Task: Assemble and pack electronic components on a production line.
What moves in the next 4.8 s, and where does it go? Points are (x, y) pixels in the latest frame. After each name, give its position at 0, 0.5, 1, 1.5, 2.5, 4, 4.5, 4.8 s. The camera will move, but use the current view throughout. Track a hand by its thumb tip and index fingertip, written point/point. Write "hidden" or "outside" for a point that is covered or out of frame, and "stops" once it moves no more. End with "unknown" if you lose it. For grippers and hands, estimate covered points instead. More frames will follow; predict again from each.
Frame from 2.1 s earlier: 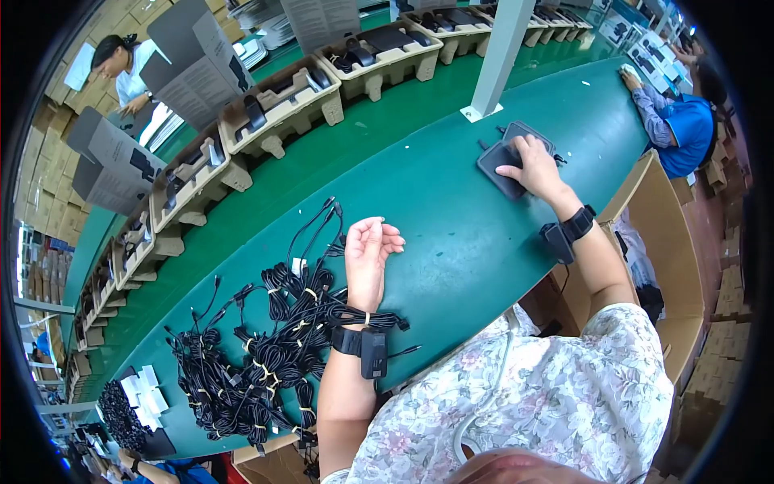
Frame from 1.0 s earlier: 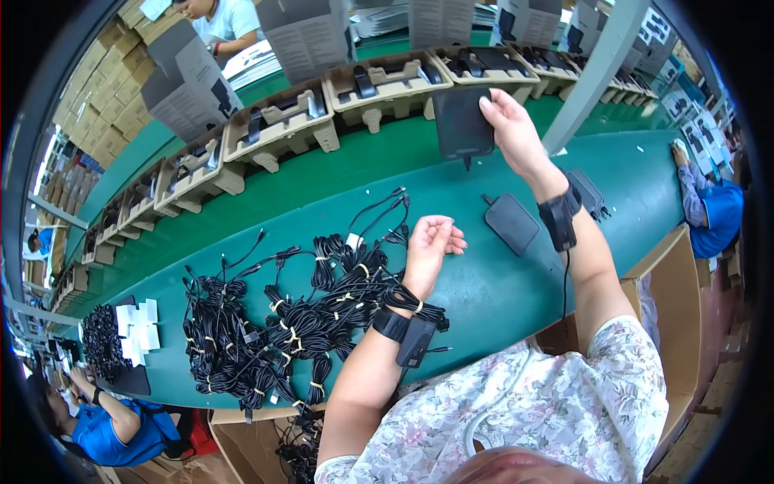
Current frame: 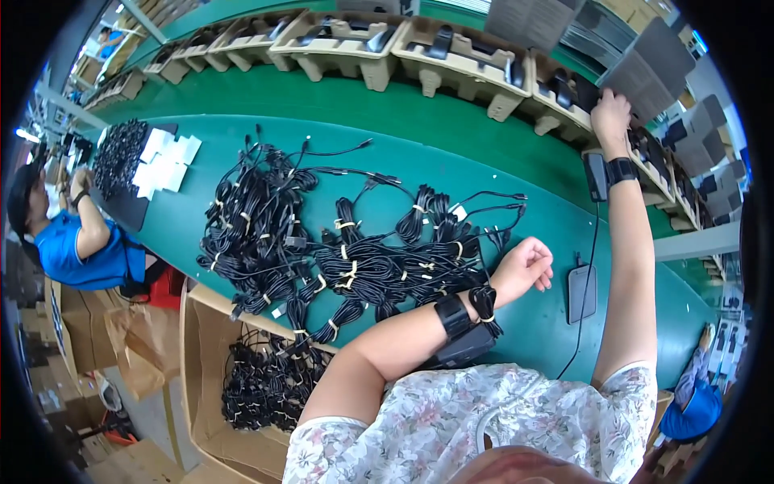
flat black pad: (585, 94) (601, 116) stops
coiled black USB cable: (417, 214) (419, 233) (497, 178) (572, 235) (545, 254) (589, 113) (583, 99) (580, 101)
left hand: (550, 260)/(548, 259) (549, 270)/(552, 262) (548, 261)/(548, 249) (547, 262)/(545, 248) (535, 245)/(548, 248) (513, 237)/(518, 238) unknown
right hand: (599, 96)/(605, 92) (429, 233)/(408, 221) (492, 196)/(474, 167) (572, 232)/(555, 222) (547, 236)/(550, 234) (587, 85)/(594, 86) (585, 82)/(588, 92) (578, 90)/(590, 95)

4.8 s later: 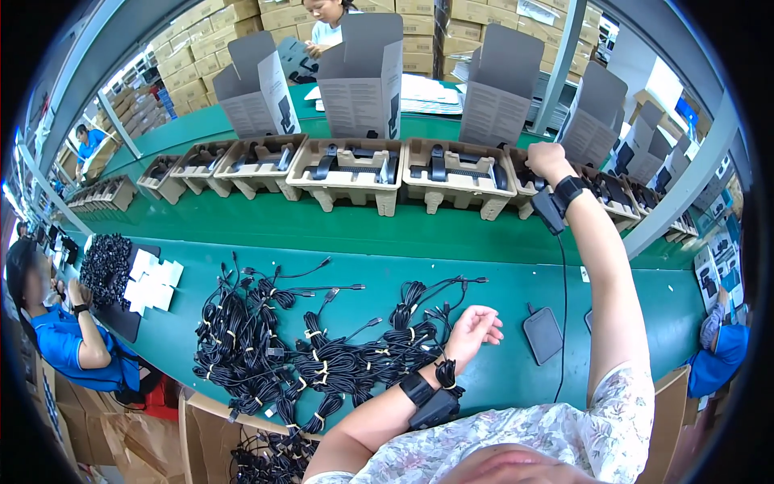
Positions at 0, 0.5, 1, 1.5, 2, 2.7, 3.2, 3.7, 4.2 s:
flat black pad: (543, 335) (543, 335) (543, 335) (543, 335) (543, 335) (449, 302) (433, 296) (408, 291) (361, 262)
coiled black USB cable: (528, 167) (511, 159) (510, 160) (510, 173) (510, 193) (510, 193) (508, 166) hidden hidden
right hand: (524, 160)/(536, 159) (512, 157)/(518, 159) (519, 161)/(519, 155) (520, 165)/(519, 161) (499, 331)/(521, 305) (466, 285)/(465, 273) (507, 164)/(514, 157) (494, 170)/(495, 166) (414, 247)/(427, 229)

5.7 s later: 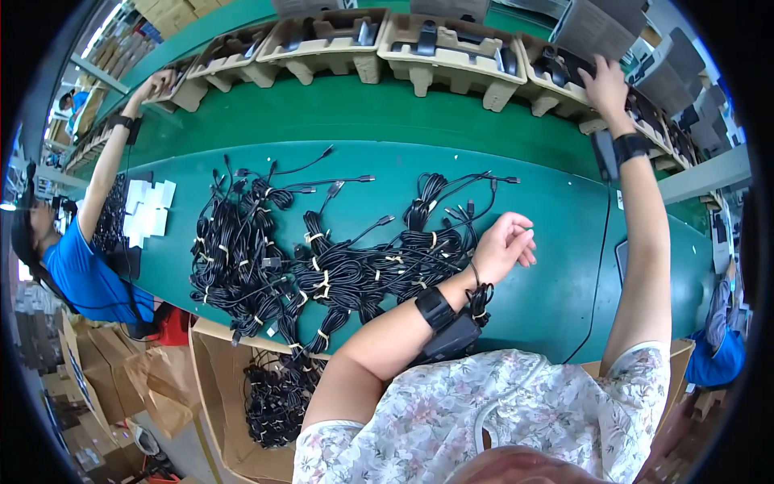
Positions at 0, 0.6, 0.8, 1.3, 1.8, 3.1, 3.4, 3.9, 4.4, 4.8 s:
flat black pad: (578, 67) (596, 86) stops
coiled black USB cable: (424, 200) (451, 222) (486, 194) (569, 166) (522, 217) hidden hidden hidden hidden hidden
left hand: (529, 234)/(529, 226) (537, 236)/(540, 229) (546, 236)/(549, 231) (549, 261)/(556, 266) (517, 219)/(520, 214) (527, 242)/(528, 221) (533, 244)/(536, 224) (540, 244)/(543, 227) (545, 244)/(549, 231) unknown
right hand: (581, 63)/(589, 59) (465, 224)/(457, 207) (499, 208)/(501, 188) (571, 183)/(563, 181) (541, 215)/(539, 206) (556, 67)/(566, 67) (568, 75)/(568, 72) (580, 83)/(578, 80) (589, 105)/(589, 94) (597, 119)/(591, 95)

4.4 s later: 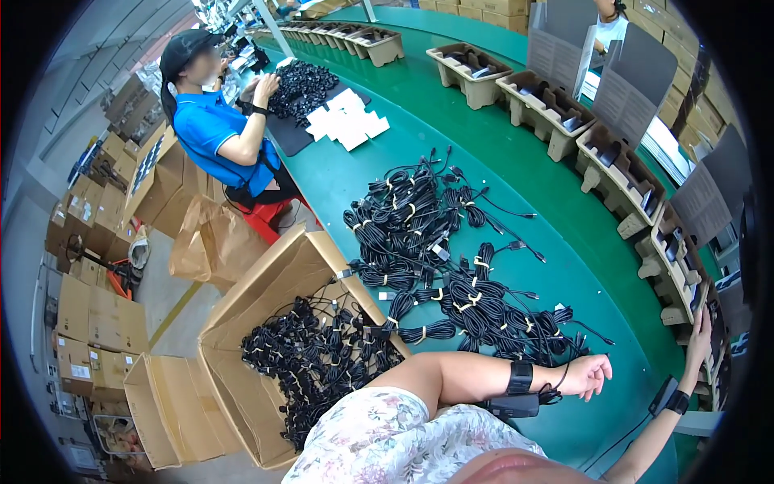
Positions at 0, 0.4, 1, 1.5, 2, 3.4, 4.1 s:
flat black pad: hidden hidden hidden (625, 459) (602, 414) (716, 291) (705, 302)
flat black pad: hidden hidden hidden (635, 462) (617, 405) stops
flat black pad: hidden hidden hidden (634, 466) (620, 399) (612, 428) (612, 428)
right hand: (700, 315)/(706, 306) (696, 330)/(707, 309) (685, 352)/(705, 330) (624, 468)/(646, 466) (610, 418)/(627, 413) (724, 298)/(726, 297) (559, 313)/(560, 305)

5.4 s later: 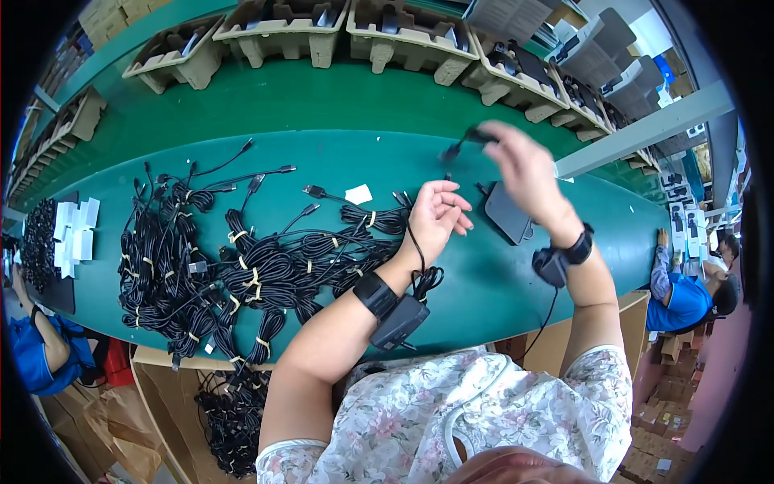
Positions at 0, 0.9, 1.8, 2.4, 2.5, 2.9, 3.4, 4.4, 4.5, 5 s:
flat black pad: (507, 213) (507, 213) (507, 213) (507, 213) (507, 213) (505, 207) (471, 145) (483, 40) (485, 40) (498, 44)
coiled black USB cable: (480, 134) (495, 43) (502, 50) hidden hidden hidden hidden hidden hidden hidden
coiled black USB cable: (375, 219) (375, 219) (375, 219) (375, 219) (375, 219) (375, 219) (375, 219) (375, 219) (375, 219) (375, 186)
left hand: (459, 208)/(458, 187) (461, 221)/(461, 194) (460, 222)/(466, 198) (462, 217)/(468, 198) (458, 218)/(464, 197) (466, 214)/(465, 195) (458, 188)/(462, 189) (473, 205)/(475, 200) (480, 203)/(481, 198) (487, 209)/(485, 197)
right hand: (491, 147)/(489, 128) (496, 43)/(502, 45) (503, 54)/(505, 55) (508, 152)/(516, 130) (508, 201)/(517, 169) (500, 219)/(505, 181) (486, 122)/(482, 121) (487, 35)/(496, 29) (469, 35)/(474, 29) (386, 200)/(385, 180)

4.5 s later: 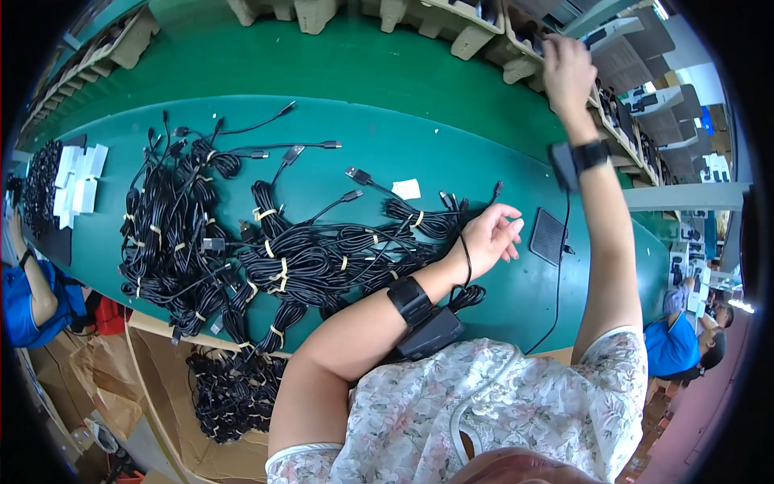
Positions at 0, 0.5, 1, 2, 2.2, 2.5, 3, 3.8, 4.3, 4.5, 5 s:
flat black pad: (553, 49) (570, 61) (570, 61) hidden hidden hidden hidden hidden hidden hidden hidden
flat black pad: (548, 236) (548, 236) (548, 236) (548, 236) (548, 236) (548, 236) (548, 236) (548, 236) (548, 236) (543, 235) (565, 56)
coiled black USB cable: (420, 218) (425, 188) (538, 198) (546, 46) (538, 39) (535, 34) hidden hidden hidden hidden hidden
left hand: (519, 221)/(519, 215) (524, 227)/(522, 213) (504, 204)/(510, 207) (514, 223)/(513, 225) (517, 224)/(513, 225) (512, 218)/(509, 220) stops
right hand: (544, 43)/(550, 38) (430, 204)/(432, 180) (534, 211)/(534, 193) (550, 37)/(557, 29) (534, 38)/(543, 36) (536, 38)/(536, 40) (544, 38)/(546, 32) (561, 72)/(567, 56) (531, 262)/(546, 213) (539, 256)/(544, 223) (586, 52)/(584, 48)

